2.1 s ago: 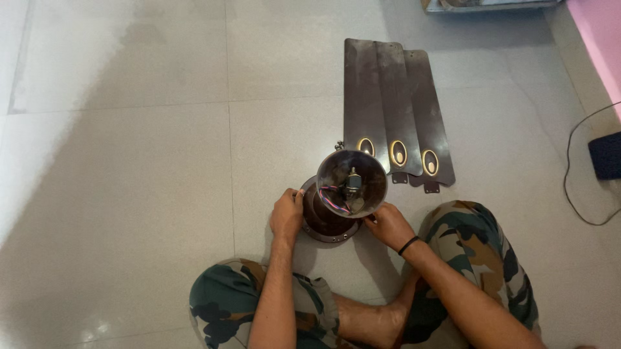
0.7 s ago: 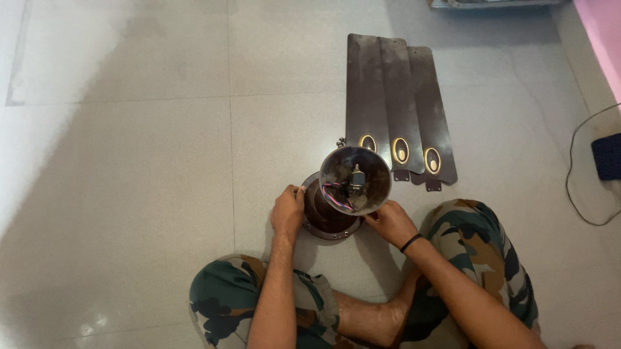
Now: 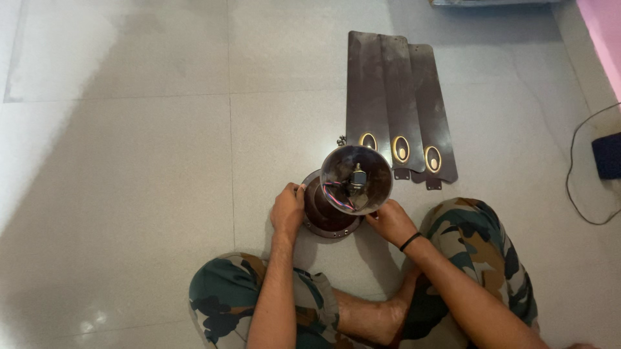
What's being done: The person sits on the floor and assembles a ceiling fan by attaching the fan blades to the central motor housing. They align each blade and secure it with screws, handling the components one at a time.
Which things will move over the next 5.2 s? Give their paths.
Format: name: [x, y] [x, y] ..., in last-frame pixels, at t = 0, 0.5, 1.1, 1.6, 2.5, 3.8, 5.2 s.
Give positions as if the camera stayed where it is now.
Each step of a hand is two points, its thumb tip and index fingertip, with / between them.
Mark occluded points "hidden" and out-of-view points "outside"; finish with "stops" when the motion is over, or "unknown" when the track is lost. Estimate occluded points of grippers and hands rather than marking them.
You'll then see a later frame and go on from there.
right hand: [366, 214]/[366, 208] [365, 214]/[366, 210] [367, 214]/[367, 208] [367, 215]/[367, 209] [368, 213]/[369, 209] [366, 170]/[362, 166] [374, 211]/[374, 206]

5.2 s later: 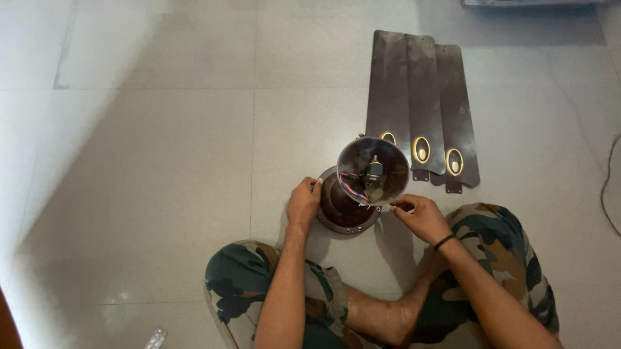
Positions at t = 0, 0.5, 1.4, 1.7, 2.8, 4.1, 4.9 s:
right hand: [393, 208]/[394, 204] [390, 199]/[389, 198] [383, 208]/[386, 210] [377, 211]/[382, 213] [375, 213]/[379, 209] [382, 202]/[389, 200] [386, 181]/[386, 176]

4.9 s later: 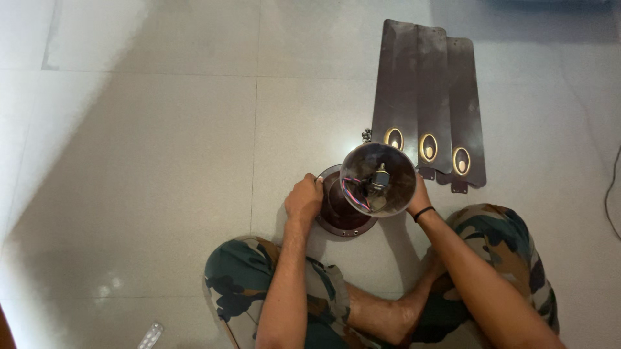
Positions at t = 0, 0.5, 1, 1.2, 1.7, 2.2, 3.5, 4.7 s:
dark brown ceiling fan motor housing with downrod and canopies: [362, 190] [360, 191] [357, 190] [356, 190] [357, 190] [356, 188] [351, 183] [350, 185]
left hand: [320, 178]/[313, 183] [319, 176]/[312, 182] [317, 176]/[311, 180] [318, 176]/[310, 180] [318, 177]/[311, 181] [318, 177]/[312, 180] [324, 203]/[323, 178] [339, 217]/[324, 182]
right hand: [392, 182]/[392, 176] [382, 163]/[370, 161] [386, 161]/[370, 160] [384, 163]/[371, 157] [384, 170]/[371, 164] [379, 189]/[378, 183] [361, 216]/[366, 180] [359, 214]/[363, 184]

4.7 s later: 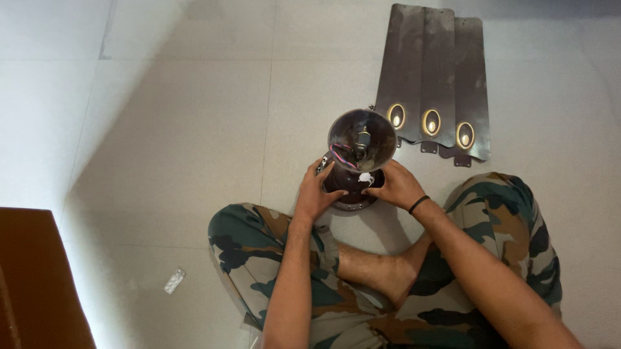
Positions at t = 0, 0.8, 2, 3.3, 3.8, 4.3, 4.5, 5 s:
left hand: [346, 196]/[332, 162] [345, 195]/[331, 162] [348, 191]/[332, 157] [346, 182]/[334, 154] [345, 192]/[342, 178] [345, 178]/[344, 178] stops
right hand: [366, 193]/[369, 165] [366, 194]/[369, 166] [366, 189]/[370, 157] [365, 183]/[372, 148] [368, 185]/[369, 162] [366, 177]/[363, 165] [364, 182]/[362, 170] [364, 186]/[365, 174]

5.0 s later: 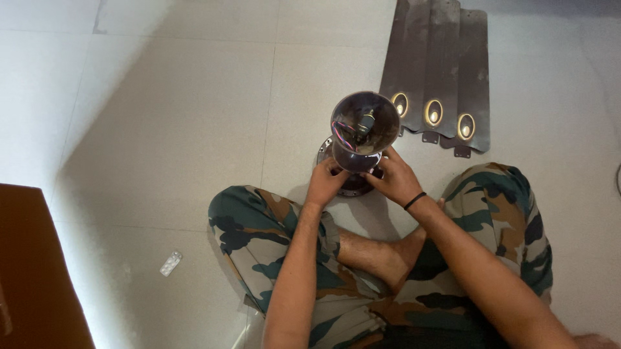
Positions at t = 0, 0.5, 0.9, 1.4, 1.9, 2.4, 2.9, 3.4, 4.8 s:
right hand: [366, 176]/[368, 164] [367, 173]/[369, 159] [361, 181]/[362, 170] [362, 176]/[364, 173] [364, 177]/[363, 177] [359, 178]/[357, 180] [360, 179]/[361, 172] [361, 181]/[364, 172] [361, 176]/[361, 178]

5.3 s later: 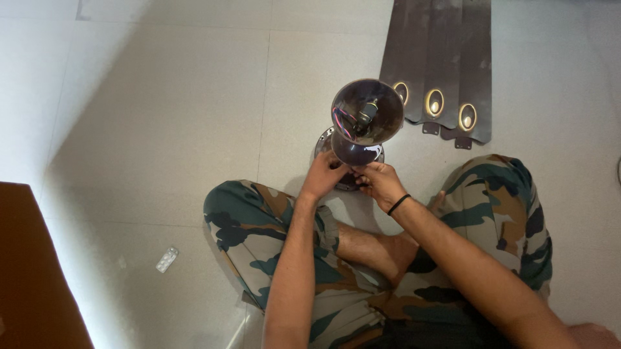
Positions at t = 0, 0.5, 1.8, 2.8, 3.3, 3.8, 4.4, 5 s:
dark brown ceiling fan motor housing with downrod and canopies: [357, 142] [357, 142] [354, 138] [359, 114] [352, 115] [362, 130] [362, 132] [363, 135]
left hand: [350, 163]/[349, 160] [350, 165]/[349, 163] [344, 161]/[348, 157] [346, 149]/[347, 152] [342, 147]/[347, 153] [343, 152]/[347, 160] [349, 157]/[349, 161] [350, 155]/[350, 160]
right hand: [358, 164]/[357, 171] [359, 164]/[360, 170] [361, 163]/[372, 146] [357, 140]/[381, 96] [343, 141]/[373, 101] [369, 153]/[369, 155] [356, 154]/[358, 159] [358, 149]/[350, 159]

